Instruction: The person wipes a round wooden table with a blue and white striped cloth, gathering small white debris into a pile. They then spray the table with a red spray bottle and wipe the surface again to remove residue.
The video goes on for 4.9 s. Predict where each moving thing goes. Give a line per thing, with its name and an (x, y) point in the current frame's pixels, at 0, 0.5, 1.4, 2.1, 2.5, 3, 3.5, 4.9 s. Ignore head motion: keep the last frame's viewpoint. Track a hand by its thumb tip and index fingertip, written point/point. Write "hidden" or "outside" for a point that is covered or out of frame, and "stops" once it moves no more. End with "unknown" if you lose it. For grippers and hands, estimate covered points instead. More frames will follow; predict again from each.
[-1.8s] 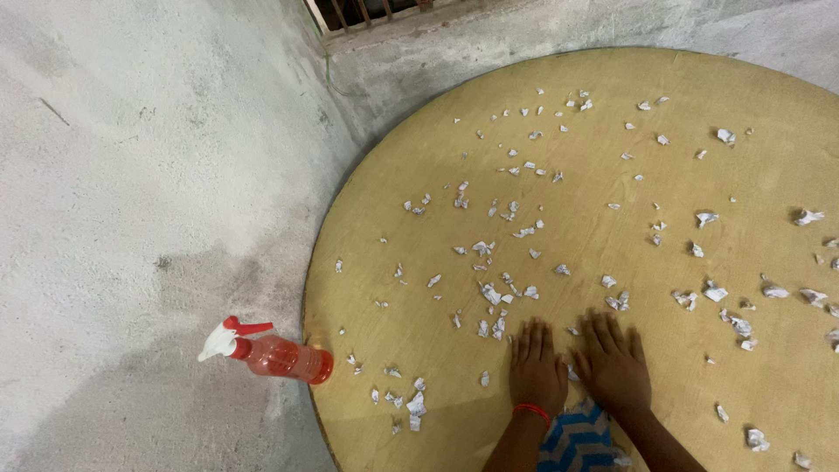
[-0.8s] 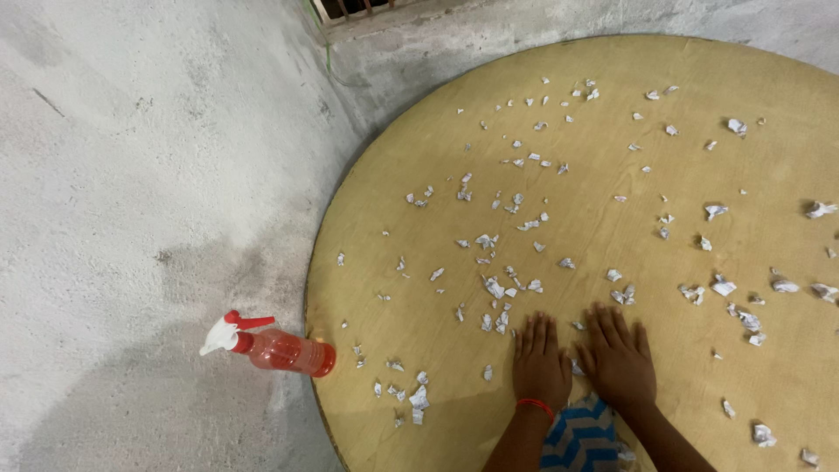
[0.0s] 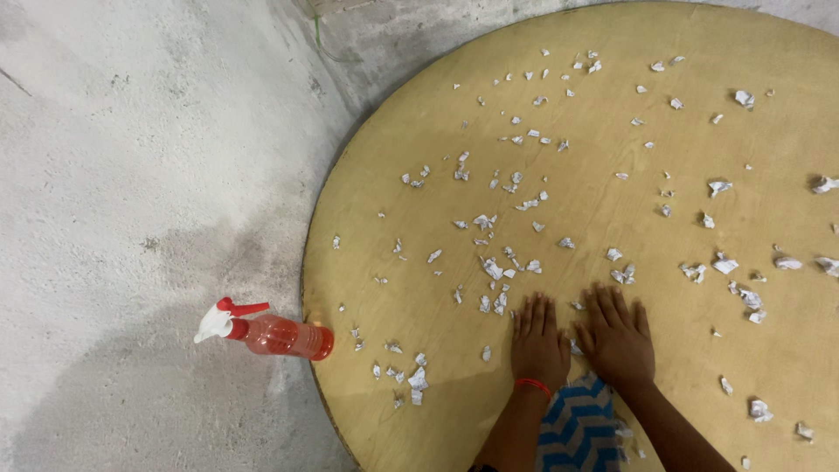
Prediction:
blue and white striped cloth: (578, 426) (578, 426) (584, 470) outside (600, 411) outside (676, 385) (685, 456)
white paper scraps: (578, 236) (578, 236) (578, 236) (578, 236) (575, 251) (592, 270) (595, 266) (589, 263)
left hand: (565, 332)/(548, 299) (560, 345)/(548, 306) outside/(497, 391) outside/(514, 403) outside/(515, 403) outside/(565, 415) outside/(567, 409) outside/(571, 420)
right hand: (578, 325)/(590, 290) (583, 330)/(589, 289) (586, 460)/(564, 419) outside (612, 437)/(592, 402) outside (696, 422)/(686, 391) (723, 470)/(715, 434)

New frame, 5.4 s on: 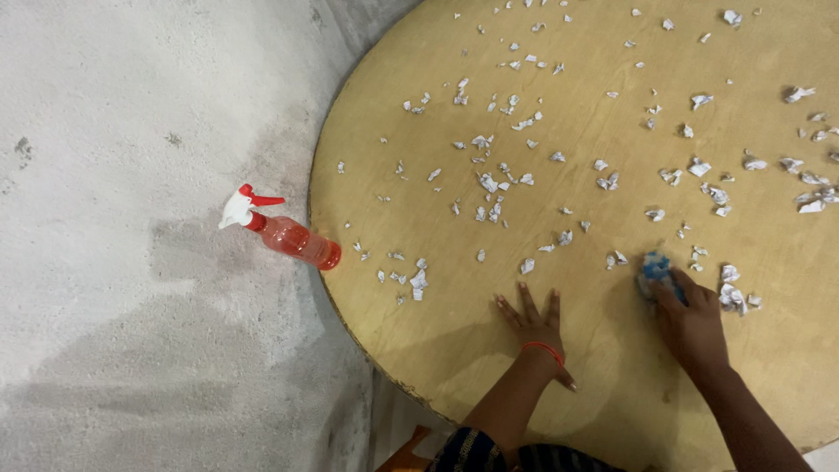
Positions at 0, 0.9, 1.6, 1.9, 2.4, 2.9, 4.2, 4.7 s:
blue and white striped cloth: (658, 277) (526, 334) (480, 296) (450, 317) (443, 245) (422, 270) (525, 216) (551, 236)
white paper scraps: (577, 161) (530, 184) (530, 184) (502, 191) (486, 185) (469, 186) (551, 177) (557, 171)
left hand: (573, 395)/(556, 292) (518, 365)/(484, 307) (449, 325)/(424, 293) (409, 311)/(394, 291) (397, 304)/(375, 276) (410, 285)/(391, 251) (513, 310)/(471, 251) (540, 323)/(495, 255)
right hand: (654, 314)/(650, 284) (553, 363)/(531, 344) (502, 326)/(482, 306) (462, 339)/(464, 333) (439, 274)/(441, 265) (426, 304)/(421, 289) (528, 248)/(520, 235) (563, 267)/(551, 252)

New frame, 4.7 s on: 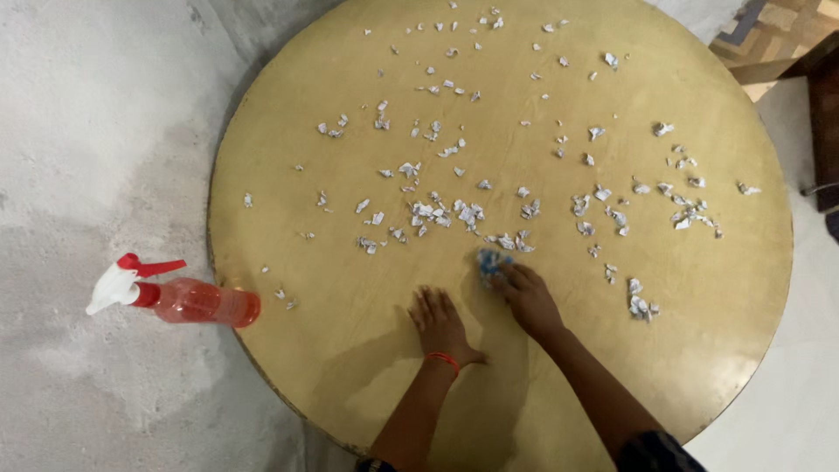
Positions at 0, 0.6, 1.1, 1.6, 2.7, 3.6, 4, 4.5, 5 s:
blue and white striped cloth: (492, 265) (494, 299) (486, 298) (436, 301) (305, 290) (384, 178) (259, 241) (424, 123) (393, 259)
white paper scraps: (492, 194) (492, 194) (492, 194) (492, 194) (492, 194) (450, 184) (431, 181) (437, 163) (457, 202)
left hand: (489, 360)/(437, 290) (491, 368)/(440, 291) (492, 366)/(444, 287) (444, 354)/(404, 308) (313, 329)/(287, 313) (336, 274)/(307, 257) (329, 274)/(299, 265) (335, 272)/(295, 257) (331, 274)/(292, 255)
right hand: (505, 296)/(493, 282) (525, 320)/(504, 310) (513, 321)/(494, 309) (463, 326)/(447, 314) (326, 321)/(314, 301) (393, 202)/(390, 191) (277, 255)/(262, 252) (423, 136)/(422, 126) (402, 287)/(396, 279)

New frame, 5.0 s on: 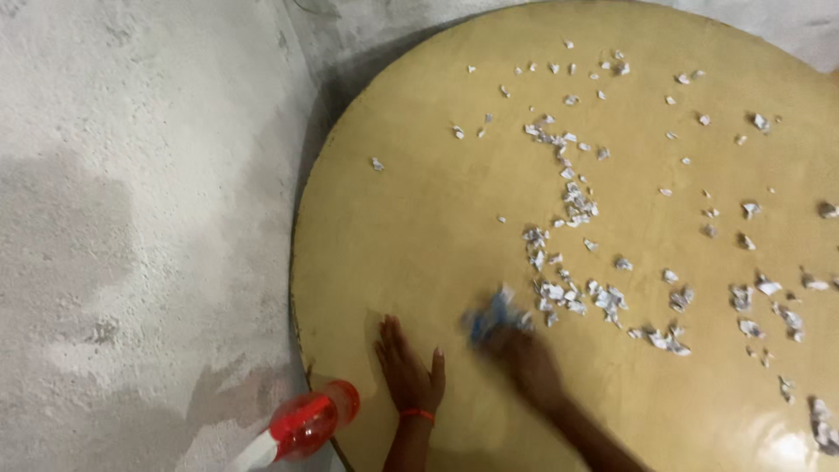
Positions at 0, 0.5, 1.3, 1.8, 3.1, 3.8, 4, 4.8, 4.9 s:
blue and white striped cloth: (493, 320) (446, 337) (496, 245) (331, 260) (568, 158) (605, 317) (671, 263) (612, 293) (578, 342)
white paper scraps: (590, 269) (633, 226) (633, 226) (633, 226) (643, 210) (639, 241) (670, 236) (689, 217) (689, 217)
left hand: (439, 346)/(392, 319) (445, 340)/(396, 314) (450, 328)/(400, 303) (454, 321)/(402, 293) (448, 311)/(400, 280) (446, 303)/(411, 271) (533, 340)/(496, 304) (615, 393)/(562, 366) (616, 390)/(563, 365)
right hand: (506, 356)/(496, 344) (473, 354)/(464, 349) (508, 279)/(493, 268) (352, 287)/(333, 285) (561, 179)/(561, 161) (614, 357)/(603, 333) (667, 301)/(663, 278) (629, 329)/(621, 316) (608, 379)/(588, 366)

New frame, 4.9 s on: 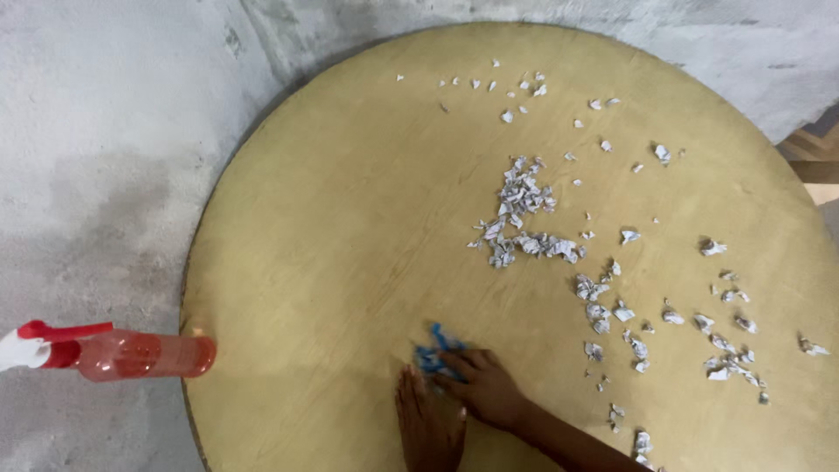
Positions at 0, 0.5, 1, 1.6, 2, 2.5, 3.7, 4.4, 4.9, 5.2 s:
blue and white striped cloth: (439, 354) (538, 187) (516, 412) outside (656, 340) (671, 460) (725, 261) (693, 219) (615, 323) (667, 197)
white paper scraps: (553, 244) (582, 214) (596, 248) (596, 248) (592, 256) (625, 257) (628, 248) (589, 236) (604, 222) (579, 215)
left hand: (464, 406)/(413, 371) (466, 400)/(414, 357) (476, 405)/(426, 365) (472, 437)/(430, 398) (606, 461)/(544, 430) outside/(564, 445) (638, 442)/(576, 446) (669, 367)/(618, 376) stops
right hand: (461, 395)/(443, 379) (534, 208)/(527, 193) (528, 439)/(529, 411) outside (676, 368)/(663, 352) outside (749, 277)/(724, 266) (726, 233)/(707, 225) (651, 329)/(633, 327) (679, 222)/(660, 209)

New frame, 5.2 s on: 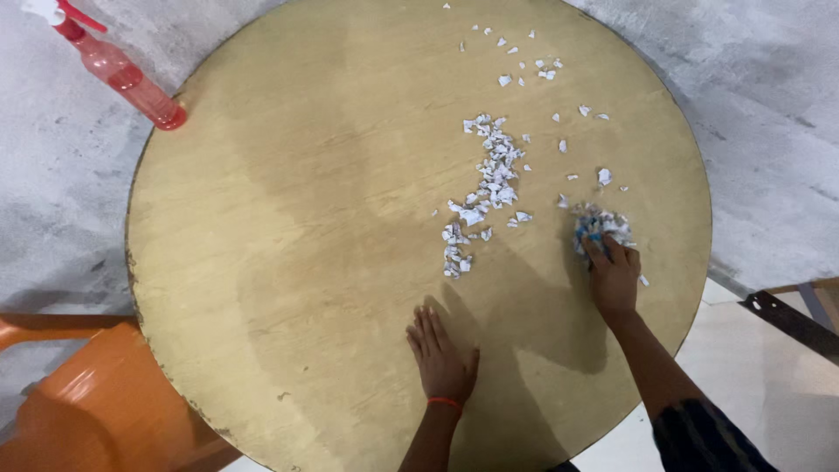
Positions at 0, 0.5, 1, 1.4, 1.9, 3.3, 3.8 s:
blue and white striped cloth: (593, 239) (520, 317) (504, 304) (571, 225) (450, 304) (524, 206) (517, 306)
left hand: (476, 343)/(428, 310) (468, 340)/(420, 306) (480, 326)/(431, 306) (507, 293)/(459, 280) (505, 311)/(446, 303) (501, 302)/(451, 289) (499, 299)/(449, 287)
right hand: (589, 267)/(580, 244) (541, 343)/(525, 324) (528, 327)/(521, 321) (588, 250)/(573, 229) (476, 330)/(459, 312) (542, 223)/(526, 209) (543, 327)/(527, 316)

